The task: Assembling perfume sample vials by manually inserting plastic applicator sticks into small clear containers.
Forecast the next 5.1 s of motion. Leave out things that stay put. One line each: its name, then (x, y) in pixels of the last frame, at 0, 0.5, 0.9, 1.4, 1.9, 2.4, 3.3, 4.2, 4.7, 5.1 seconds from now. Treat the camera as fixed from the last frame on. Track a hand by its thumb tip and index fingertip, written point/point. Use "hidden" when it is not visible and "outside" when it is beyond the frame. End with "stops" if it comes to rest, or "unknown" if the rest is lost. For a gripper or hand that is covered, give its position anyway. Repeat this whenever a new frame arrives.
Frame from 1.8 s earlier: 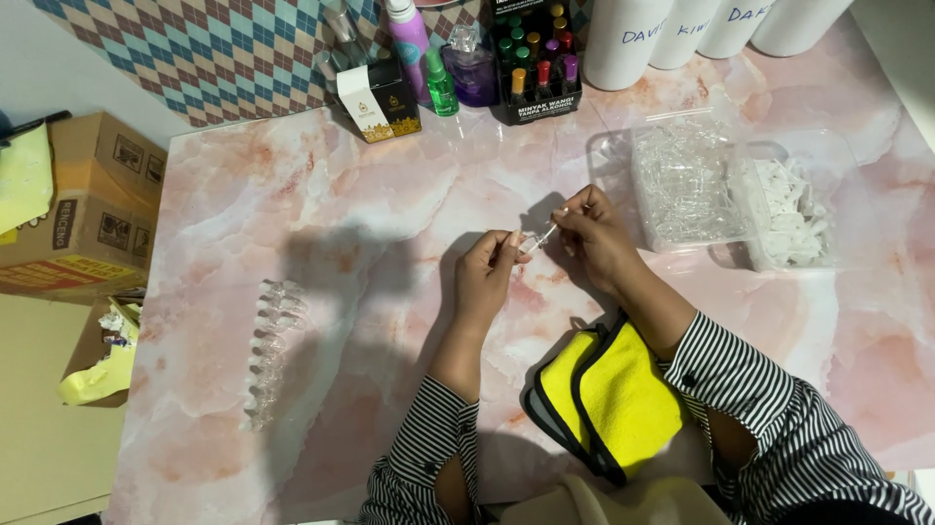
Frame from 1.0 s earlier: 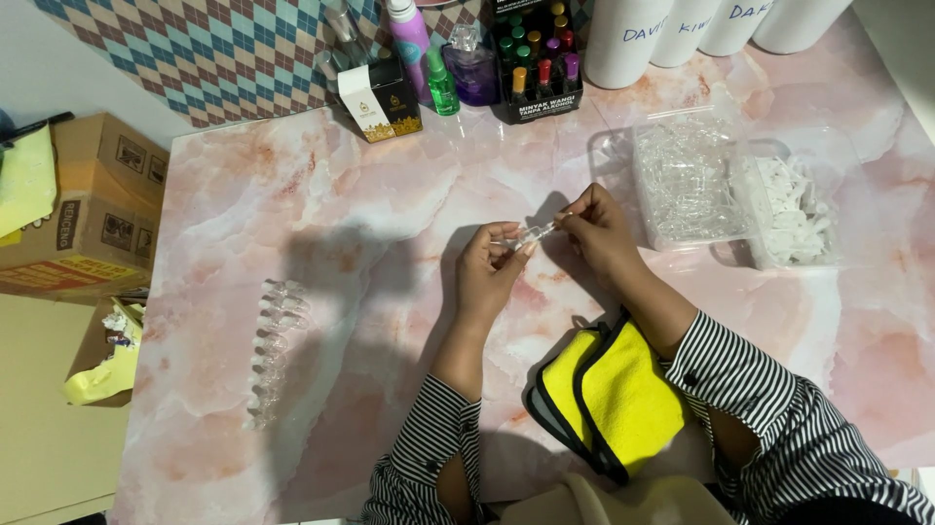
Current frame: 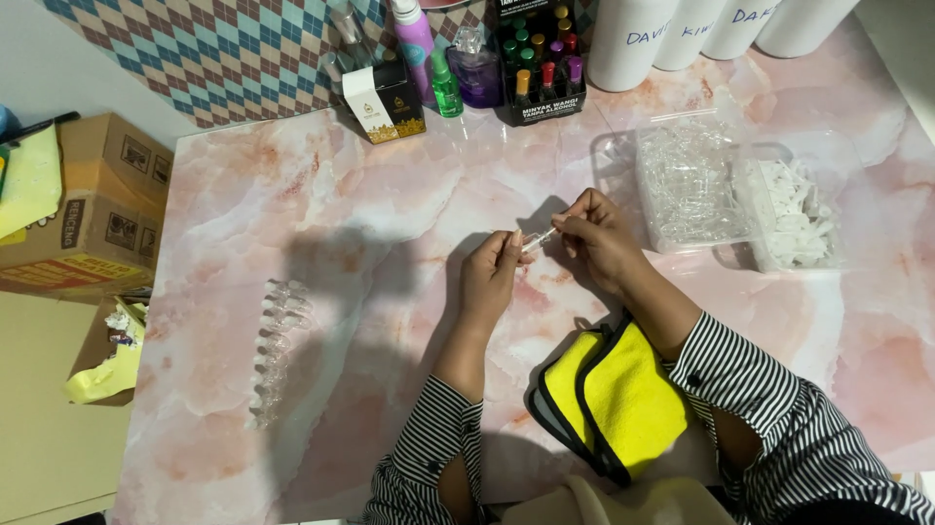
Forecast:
left hand: (518, 234)/(529, 245) (535, 246)/(532, 242) (520, 237)/(530, 242) (549, 256)/(533, 237) (519, 236)/(532, 239) (543, 258)/(525, 230) (520, 240)/(523, 225) (527, 243)/(532, 239) (548, 257)/(530, 236) (529, 244)/(532, 233)

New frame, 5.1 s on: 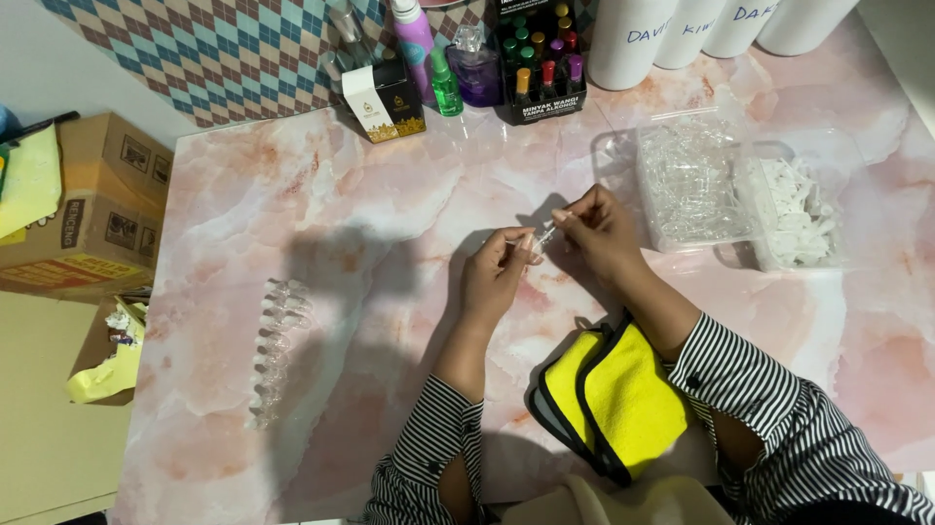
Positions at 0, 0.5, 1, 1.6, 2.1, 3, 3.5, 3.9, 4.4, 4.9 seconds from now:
left hand: (530, 243)/(533, 232) (544, 261)/(526, 232) (536, 244)/(534, 230) (558, 274)/(545, 241) (527, 240)/(539, 248) (559, 273)/(539, 239) (520, 242)/(535, 228) (552, 263)/(541, 237) (526, 239)/(540, 266) (545, 255)/(537, 238)

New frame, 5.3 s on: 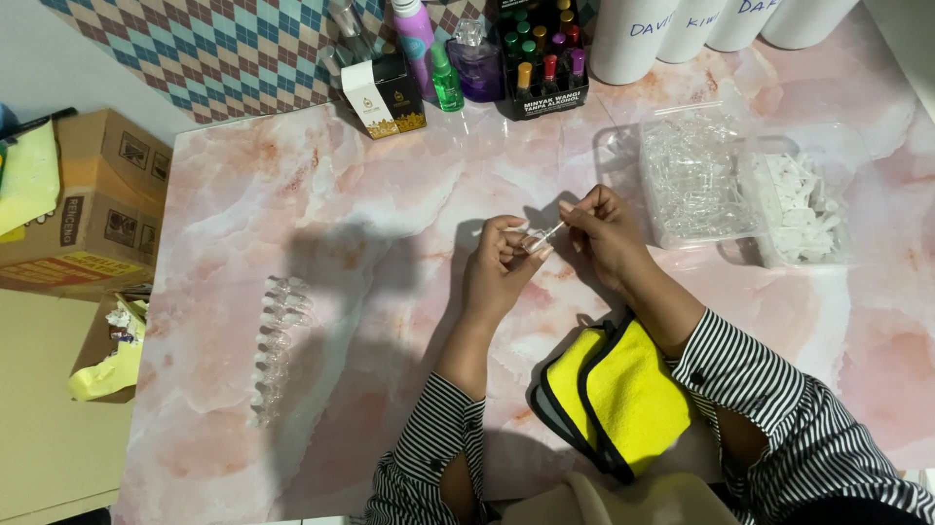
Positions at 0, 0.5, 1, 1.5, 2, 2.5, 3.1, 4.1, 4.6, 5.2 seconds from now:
left hand: (544, 253)/(522, 226) (549, 254)/(533, 241) (536, 238)/(542, 248) (546, 256)/(535, 237) (541, 249)/(532, 224) (539, 241)/(544, 236) (549, 257)/(542, 235) (544, 246)/(539, 231) (545, 245)/(543, 252) (544, 244)/(536, 257)

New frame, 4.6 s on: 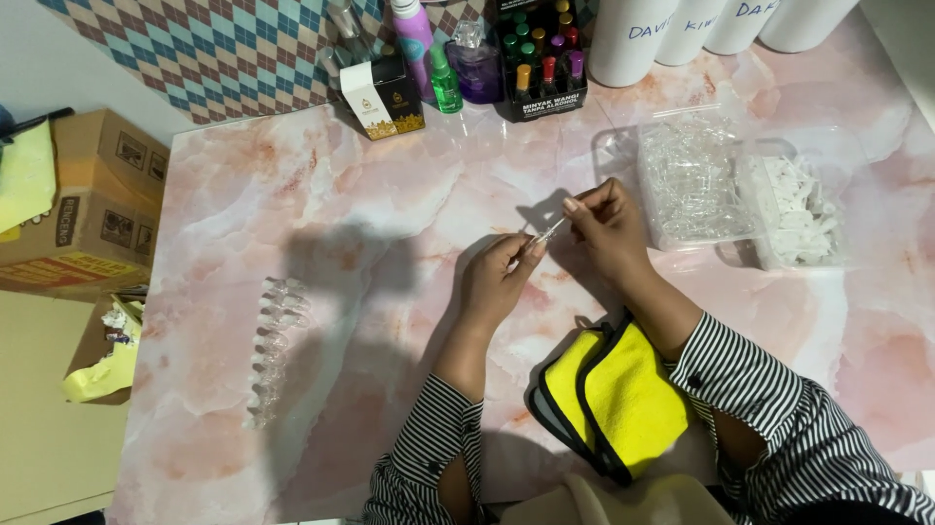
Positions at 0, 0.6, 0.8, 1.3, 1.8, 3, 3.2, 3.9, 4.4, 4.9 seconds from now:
left hand: (544, 247)/(542, 254) (543, 245)/(535, 259) (540, 245)/(538, 240) (541, 248)/(533, 232) (536, 241)/(539, 247) (545, 252)/(535, 235) (544, 249)/(539, 233) (548, 253)/(536, 238) (535, 237)/(544, 256) (533, 235)/(543, 251)

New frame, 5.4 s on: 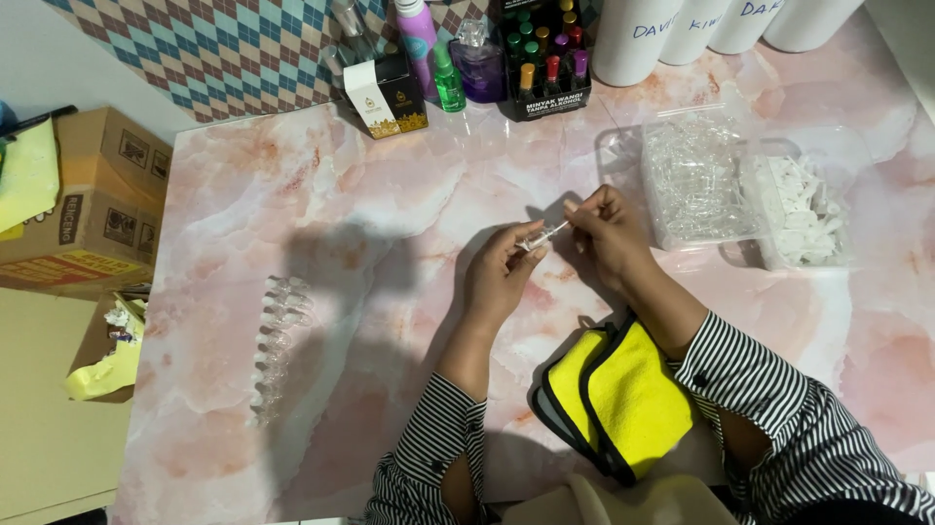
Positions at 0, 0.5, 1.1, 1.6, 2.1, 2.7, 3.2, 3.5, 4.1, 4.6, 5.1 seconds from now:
small clear glass vial: (535, 239) (541, 237) (537, 244) (533, 236) (539, 241) (548, 240) (564, 315) (564, 315) (543, 225) (535, 240) (548, 239)
thin white applicator stick: (558, 227) (555, 224) (553, 229) (556, 225) (552, 234) (554, 234) (545, 242) (555, 229) (573, 212) (563, 223) (559, 229)
left hand: (543, 248)/(542, 221) (538, 241)/(540, 229) (563, 268)/(541, 242) (537, 239)/(534, 223) (531, 237)/(538, 262) (536, 239)/(533, 228) (530, 241)/(542, 233) (546, 272)/(545, 258) (538, 244)/(535, 220) (544, 242)/(536, 223) (542, 239)/(547, 243)
right hand: (568, 204)/(585, 210) (560, 206)/(580, 210) (563, 207)/(582, 211) (567, 203)/(582, 211) (558, 214)/(576, 218) (556, 215)/(574, 219) (555, 213)/(572, 221) (569, 202)/(585, 212) (593, 186)/(608, 198) (575, 197)/(592, 206) (564, 208)/(583, 211)

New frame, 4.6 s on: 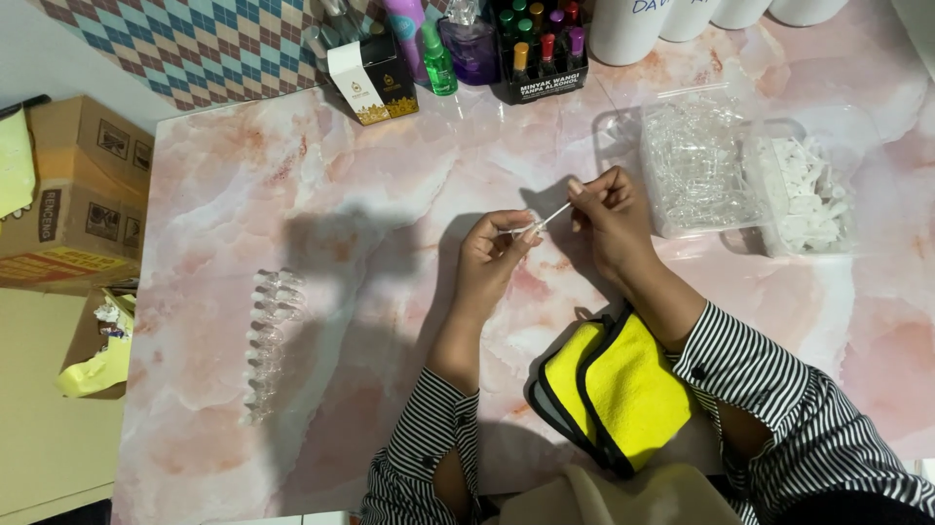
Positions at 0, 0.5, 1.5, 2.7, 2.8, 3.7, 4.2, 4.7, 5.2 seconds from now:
thin white applicator stick: (558, 211) (554, 218) (555, 216) (579, 186) (578, 184) (544, 210) (543, 215) (543, 210) (548, 206)
left hand: (538, 233)/(530, 213) (536, 229)/(542, 233) (537, 230)/(539, 216) (529, 226)/(520, 216) (532, 226)/(520, 217) (537, 234)/(520, 214) (513, 219)/(523, 215) (535, 233)/(527, 212) (528, 231)/(528, 209)
right hand: (571, 184)/(588, 194) (559, 197)/(578, 199) (557, 200)/(571, 205) (560, 196)/(563, 196) (560, 195)/(564, 188) (556, 200)/(558, 191) (555, 202)/(560, 199) (560, 196)/(567, 198) (562, 193)/(571, 197)

